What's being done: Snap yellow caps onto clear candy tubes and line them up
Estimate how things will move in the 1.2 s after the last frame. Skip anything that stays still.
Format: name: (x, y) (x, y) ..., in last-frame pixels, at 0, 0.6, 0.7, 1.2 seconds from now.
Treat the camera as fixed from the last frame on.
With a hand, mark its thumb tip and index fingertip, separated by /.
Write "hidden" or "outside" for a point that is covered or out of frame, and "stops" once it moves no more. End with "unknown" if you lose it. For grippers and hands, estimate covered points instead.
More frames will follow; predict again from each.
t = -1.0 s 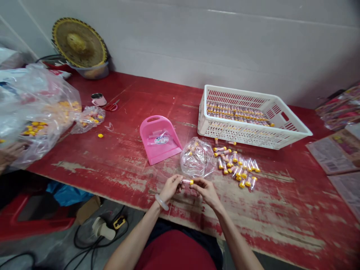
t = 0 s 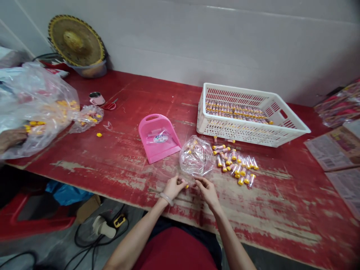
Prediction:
pink candy tube with yellow cap: (185, 185) (197, 178) (193, 180) (193, 184)
left hand: (186, 182)/(184, 181) (178, 172)/(179, 172) stops

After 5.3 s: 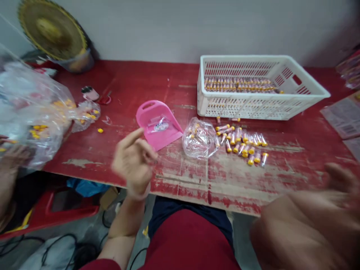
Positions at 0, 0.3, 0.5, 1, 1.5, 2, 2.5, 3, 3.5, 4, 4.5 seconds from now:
pink candy tube with yellow cap: hidden hidden hidden hidden (193, 132) (198, 153) (193, 161) (192, 164) (191, 164) (193, 164) hidden

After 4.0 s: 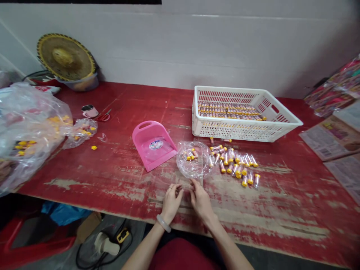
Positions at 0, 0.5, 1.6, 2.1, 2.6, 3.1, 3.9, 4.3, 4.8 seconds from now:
pink candy tube with yellow cap: (188, 187) hidden hidden (190, 187) (190, 188) (197, 187) (206, 185) (232, 171) hidden
right hand: (193, 190)/(189, 180) (191, 190)/(191, 184) (191, 181)/(192, 178) (193, 183)/(194, 179) (196, 184)/(195, 179) (195, 189)/(193, 182) (204, 190)/(205, 181) (228, 173)/(234, 167) (203, 163)/(201, 158)

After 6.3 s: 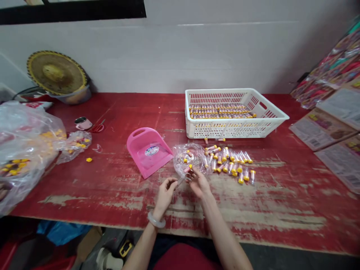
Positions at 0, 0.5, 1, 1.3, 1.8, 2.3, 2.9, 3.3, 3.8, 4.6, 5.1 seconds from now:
pink candy tube with yellow cap: (188, 169) (187, 171) (181, 175) (182, 176) (182, 183) (183, 182) (182, 183) (189, 185) (191, 183) (190, 185) (188, 185)
left hand: (176, 181)/(177, 181) (176, 182)/(177, 182) (175, 181)/(177, 181) (176, 182)/(177, 181) (181, 183)/(180, 177) (182, 186)/(186, 180) (181, 188)/(184, 178) (176, 188)/(177, 183) (185, 190)/(186, 186) (179, 188)/(180, 186) (178, 188)/(179, 186)
right hand: (192, 166)/(192, 168) (190, 169)/(190, 171) (186, 172)/(184, 174) (186, 175)/(185, 172) (189, 185)/(188, 180) (184, 183)/(182, 180) (186, 181)/(188, 178) (191, 184)/(190, 182) (195, 180)/(198, 175) (190, 187)/(188, 179) (190, 188)/(188, 180)

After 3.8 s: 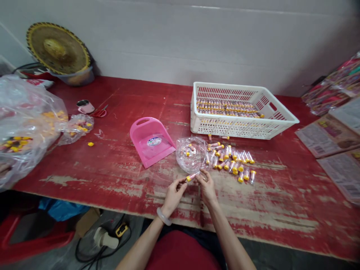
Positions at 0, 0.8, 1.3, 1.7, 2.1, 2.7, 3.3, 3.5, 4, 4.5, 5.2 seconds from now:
pink candy tube with yellow cap: (192, 177) (191, 179) (188, 179) (191, 177) (230, 163) hidden hidden hidden hidden hidden hidden
pink candy tube with yellow cap: hidden hidden hidden hidden hidden (191, 154) (195, 164) (196, 165) (190, 172) (184, 179) (187, 179)
left hand: (185, 183)/(186, 179) (179, 181)/(180, 179) (178, 180)/(179, 178) (177, 179)/(179, 177) (177, 179)/(178, 177) (154, 161)/(156, 155) (149, 157)/(150, 157) (152, 156)/(154, 156) (180, 163)/(182, 176) (187, 169)/(190, 168) (183, 176)/(182, 178)
right hand: (197, 174)/(200, 170) (190, 181)/(189, 172) (191, 181)/(189, 174) (194, 184)/(193, 173) (229, 163)/(237, 157) (191, 153)/(190, 154) (197, 166)/(195, 164) (197, 170)/(197, 168) (193, 172)/(191, 176) (185, 177)/(186, 181) (190, 177)/(189, 178)

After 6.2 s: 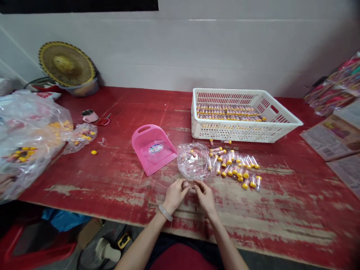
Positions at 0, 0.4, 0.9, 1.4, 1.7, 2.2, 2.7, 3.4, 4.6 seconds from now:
pink candy tube with yellow cap: (186, 184) (188, 182) (188, 183) (190, 185) (190, 185) (189, 189) (192, 186) (201, 187) (203, 192)
left hand: (189, 186)/(189, 182) (190, 186)/(190, 181) (184, 182)/(187, 179) (189, 181)/(191, 185) (190, 182)/(191, 186) (185, 182)/(185, 184) (188, 189)/(188, 186) (182, 185)/(182, 183) (178, 182)/(179, 181)
right hand: (194, 185)/(193, 181) (198, 182)/(196, 178) (192, 182)/(189, 179) (191, 181)/(187, 183) (190, 183)/(188, 183) (192, 182)/(191, 188) (200, 180)/(196, 182) (200, 188)/(200, 182) (201, 192)/(201, 187)

